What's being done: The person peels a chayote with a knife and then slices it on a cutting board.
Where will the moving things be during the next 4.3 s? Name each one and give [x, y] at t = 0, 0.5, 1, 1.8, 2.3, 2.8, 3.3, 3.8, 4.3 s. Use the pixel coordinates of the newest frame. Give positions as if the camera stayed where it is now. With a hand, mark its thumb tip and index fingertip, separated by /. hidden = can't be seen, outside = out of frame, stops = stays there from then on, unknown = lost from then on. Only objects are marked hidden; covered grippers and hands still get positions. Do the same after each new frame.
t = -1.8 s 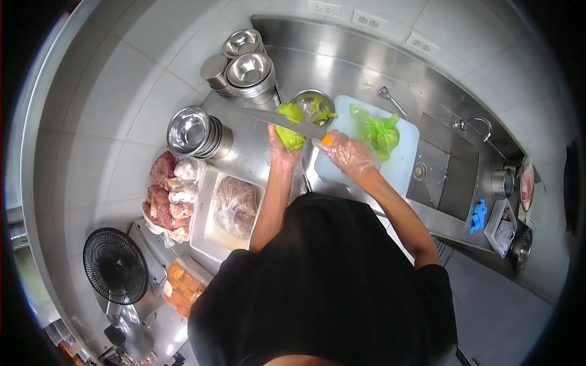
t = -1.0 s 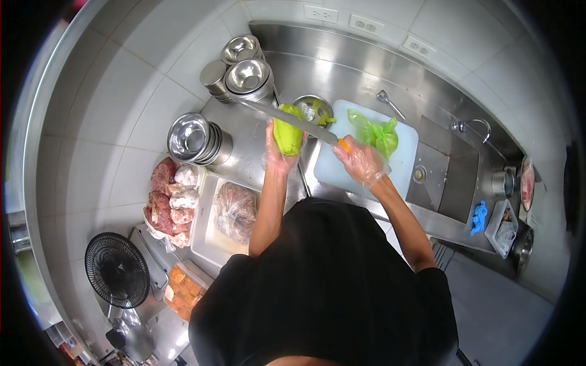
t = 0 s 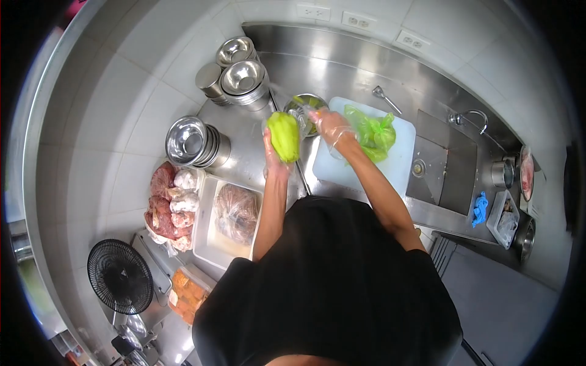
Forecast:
green chayote: [284, 136] [292, 125] [305, 143] [328, 166] [352, 170] [355, 164] [353, 165] stops
orange-handled knife: [299, 103] [313, 100] [326, 110] [345, 118] [379, 171] [394, 175] [389, 170] [367, 160] [385, 174]
green plastic bag of produce: [373, 133] [373, 133] [373, 133] [382, 124] [379, 129] stops
left hand: [264, 128]/[280, 119] [274, 133]/[281, 115] [282, 138]/[298, 132] [320, 169]/[315, 159] [356, 179]/[344, 163] [359, 165]/[346, 158] [356, 167]/[343, 162] [360, 168]/[347, 162] [357, 173]/[345, 165]
right hand: [310, 112]/[321, 117] [307, 129]/[305, 138] [331, 144]/[334, 146] [356, 140]/[363, 130] [397, 189]/[399, 190] [413, 195]/[416, 197] [405, 187]/[409, 188] [380, 172]/[384, 175] [399, 193]/[404, 195]

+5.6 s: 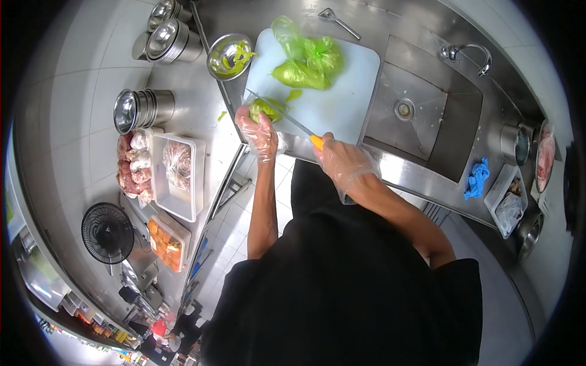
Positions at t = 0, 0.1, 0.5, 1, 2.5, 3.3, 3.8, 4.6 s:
green chayote: [266, 110] [267, 111] [266, 111] [266, 113] [304, 101] [314, 141] [312, 129] [276, 133]
orange-handled knife: [293, 122] [290, 119] [274, 106] [287, 108] [357, 135] [348, 130] [354, 131] [320, 129]
left hand: [263, 113]/[249, 106] [265, 113]/[252, 107] [266, 114]/[252, 108] [258, 119]/[247, 108] [308, 118]/[284, 104] [304, 128]/[276, 122] [329, 145]/[291, 140] [273, 143]/[259, 136]
right hand: [317, 149]/[332, 148] [312, 144]/[327, 143] [292, 123]/[304, 120] [303, 124]/[313, 121] [372, 172]/[381, 164] [366, 164]/[377, 161] [376, 162]/[386, 157] [355, 153]/[357, 148]

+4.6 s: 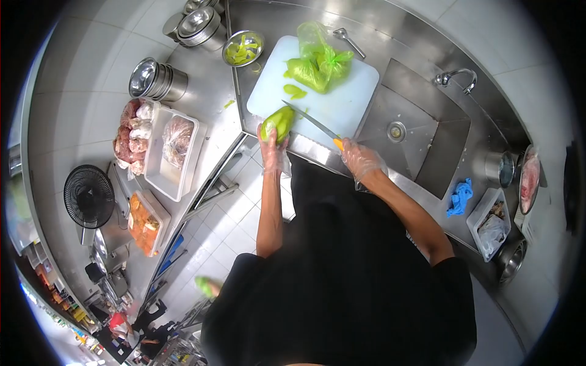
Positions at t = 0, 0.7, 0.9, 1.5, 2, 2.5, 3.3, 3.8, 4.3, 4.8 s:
green chayote: [277, 124] [274, 107] [276, 110] [281, 110] stops
orange-handled knife: [318, 124] [313, 129] [313, 131] [316, 138] [310, 130] [310, 131] [297, 110] [305, 125] [290, 106] [308, 112]
left hand: [273, 130]/[261, 125] [271, 109]/[257, 101] [276, 118]/[263, 104] [275, 108]/[265, 99] [282, 113]/[274, 103] [282, 108]/[269, 101] [281, 109]/[269, 101] [278, 109]/[265, 102] [279, 111]/[267, 103] [277, 115]/[266, 104]
right hand: [347, 150]/[348, 147] [335, 156]/[340, 155] [335, 158]/[337, 157] [328, 168]/[338, 168] [327, 163]/[334, 162] [329, 164]/[337, 164] [311, 134]/[316, 135] [322, 156]/[331, 156] [307, 130]/[311, 131] [321, 141]/[330, 143]

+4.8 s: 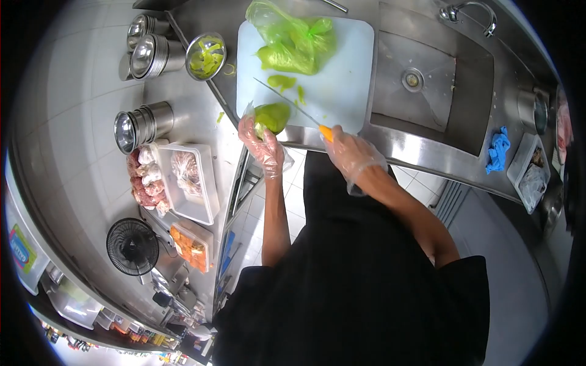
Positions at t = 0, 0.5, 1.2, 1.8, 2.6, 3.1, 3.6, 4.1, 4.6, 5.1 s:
green chayote: [271, 118] [280, 114] [282, 114] [282, 115] [280, 117] [282, 115] [279, 115] [283, 117] [278, 119] [278, 116]
orange-handled knife: [300, 111] [309, 123] [298, 106] [298, 114] [300, 105] [304, 116] [288, 103] [309, 117] [312, 130] [308, 128]
left hand: [266, 127]/[251, 117] [284, 117]/[264, 107] [286, 119]/[268, 108] [287, 118]/[268, 108] [284, 124]/[263, 116] [289, 118]/[268, 109] [282, 122]/[262, 110] [282, 124]/[268, 115] [269, 122]/[256, 121] [271, 113]/[259, 113]
right hand: [327, 142]/[339, 138] [338, 155]/[350, 151] [323, 130]/[334, 127] [328, 140]/[339, 137] [324, 134]/[334, 131] [330, 144]/[341, 142] [314, 125]/[323, 121] [333, 145]/[341, 141] [336, 163]/[347, 159] [331, 158]/[344, 157]

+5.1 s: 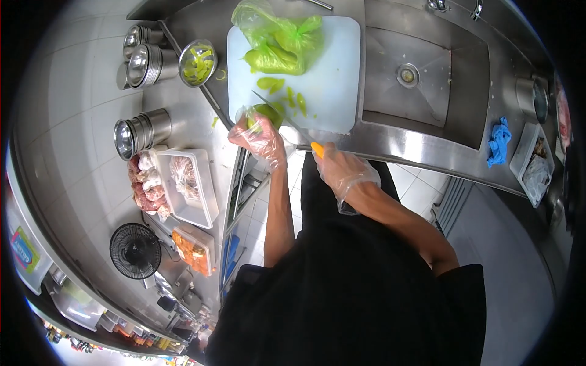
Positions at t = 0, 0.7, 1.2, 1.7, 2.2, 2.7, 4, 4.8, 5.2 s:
green chayote: [266, 117] [265, 116] [276, 113] [270, 115] [260, 120] [265, 113] [263, 106] [261, 108] [256, 109]
orange-handled knife: [294, 127] [290, 105] [302, 120] [297, 120] [284, 118] [297, 123] [291, 119] [265, 94] [276, 94]
left hand: [258, 115]/[247, 116] [252, 113]/[240, 115] [266, 117]/[247, 118] [263, 118]/[248, 114] [251, 121]/[237, 118] [256, 114]/[242, 111] [250, 102]/[238, 106] [253, 106]/[241, 110] [233, 109]/[233, 116]
right hand: [318, 156]/[332, 155] [311, 130]/[322, 129] [323, 152]/[335, 150] [322, 151]/[332, 149] [308, 147]/[319, 144] [325, 153]/[336, 149] [319, 156]/[329, 153] [288, 118]/[295, 117] [294, 120]/[303, 118]

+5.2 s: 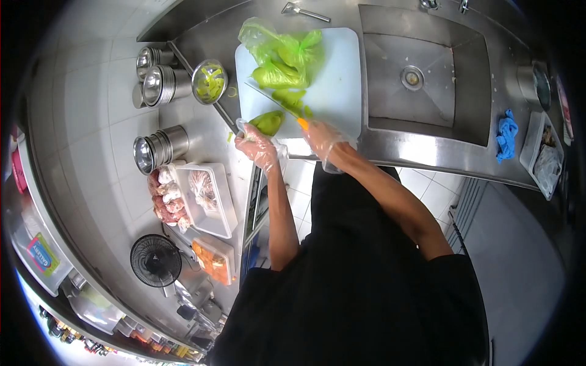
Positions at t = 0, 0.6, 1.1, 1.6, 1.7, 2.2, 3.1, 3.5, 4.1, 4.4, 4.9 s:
green chayote: [266, 124] [267, 120] [268, 119] [270, 122] [269, 122] [264, 124] [244, 112] [264, 115] [266, 118] [276, 121] [278, 137]
orange-handled knife: [284, 108] [285, 113] [285, 130] [273, 116] [272, 108] [286, 107] [298, 117] [300, 121] [317, 131] [313, 132] [306, 129]
left hand: [245, 125]/[246, 131] [250, 114]/[247, 130] [252, 115]/[247, 127] [262, 117]/[253, 126] [262, 118]/[252, 126] [254, 126]/[246, 122] [233, 114]/[222, 107] [253, 119]/[240, 114] [257, 119]/[244, 113] [263, 109]/[261, 103] [297, 153]/[273, 137]
right hand: [303, 132]/[312, 129] [305, 139]/[314, 135] [316, 161]/[326, 158] [300, 137]/[307, 133] [295, 125]/[301, 122] [310, 130]/[319, 129] [326, 134]/[333, 128] [325, 141]/[334, 134] [341, 154]/[351, 144] [339, 153]/[348, 145] [334, 146]/[344, 139]

